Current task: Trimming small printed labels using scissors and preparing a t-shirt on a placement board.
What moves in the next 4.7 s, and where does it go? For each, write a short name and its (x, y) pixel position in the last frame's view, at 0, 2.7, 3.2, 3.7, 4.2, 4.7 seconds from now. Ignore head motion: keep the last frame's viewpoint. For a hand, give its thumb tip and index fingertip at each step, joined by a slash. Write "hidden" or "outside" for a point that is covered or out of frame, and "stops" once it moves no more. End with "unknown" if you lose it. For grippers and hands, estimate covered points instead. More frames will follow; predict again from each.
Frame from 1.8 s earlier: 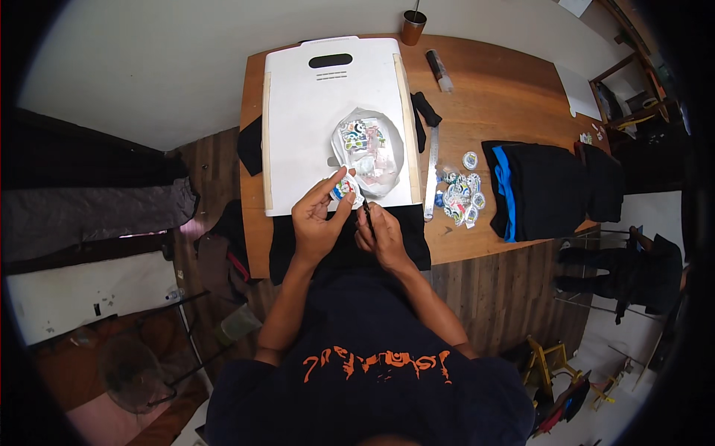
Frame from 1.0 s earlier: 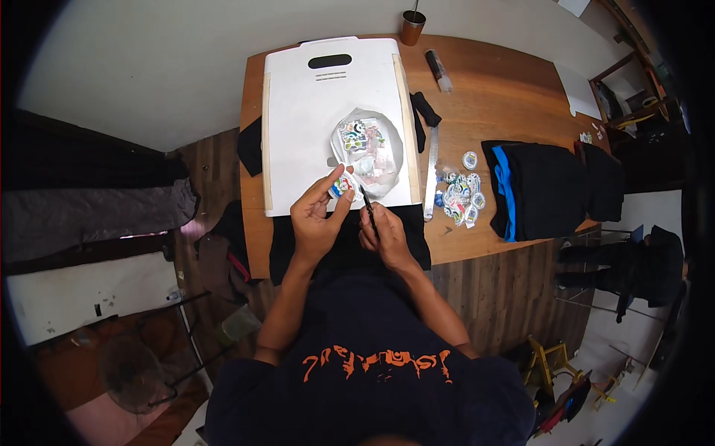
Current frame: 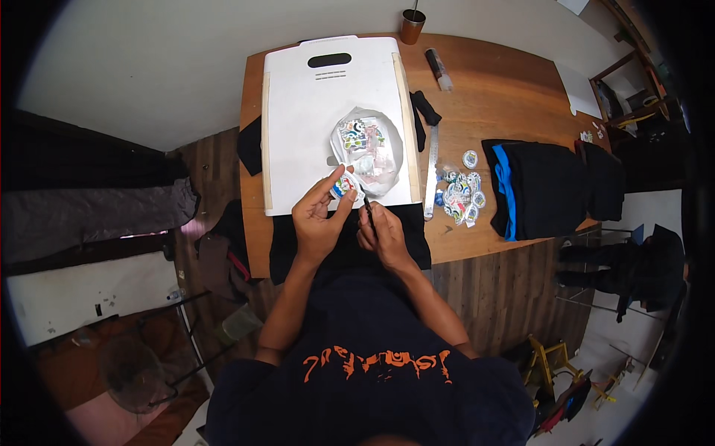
small colourful printed label: (343, 187) (345, 186) (340, 185) (365, 196) (447, 204) (448, 207)
small black scissors: hidden hidden (377, 198) (392, 194) (456, 216) (461, 210)
left hand: (349, 191)/(339, 161) (351, 192)/(341, 161) (347, 186)/(335, 162) (354, 196)/(350, 176) (368, 239)/(371, 226) (332, 265)/(336, 255)

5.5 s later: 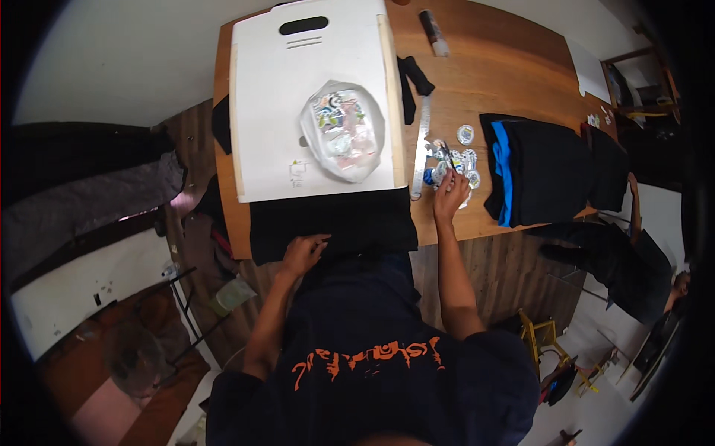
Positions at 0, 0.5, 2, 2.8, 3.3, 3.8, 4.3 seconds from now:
left hand: (321, 243)/(323, 232) (335, 262)/(337, 252) (346, 234)/(348, 231) (337, 229)/(337, 230) (361, 208)/(363, 185) (395, 211)/(398, 191) (351, 226)/(349, 205)
right hand: (443, 173)/(445, 168) (370, 222)/(363, 210) (342, 238)/(329, 224) (365, 213)/(356, 199) (386, 238)/(372, 219) (388, 257)/(383, 247) (389, 236)/(383, 232)

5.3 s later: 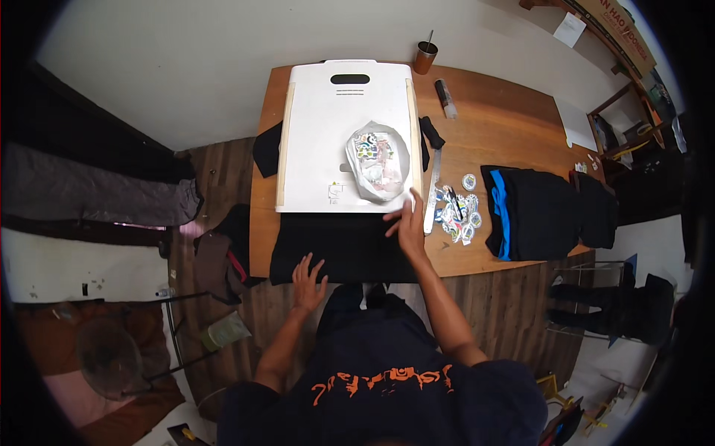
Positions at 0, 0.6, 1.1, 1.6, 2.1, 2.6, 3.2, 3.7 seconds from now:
white plastic bag of printed labels: (378, 162) (422, 167) (461, 162) (465, 151) stops
large white board with handle slot: (349, 135) (349, 135) (349, 135) (349, 135) (349, 135) (349, 135) (350, 123) (351, 67)
right hand: (400, 200)/(404, 190) (427, 212)/(443, 199) (457, 195)/(468, 190) (456, 247)/(446, 255) (392, 256)/(384, 269) (370, 223)/(365, 218) (369, 207)/(371, 200) (351, 147)/(342, 110)

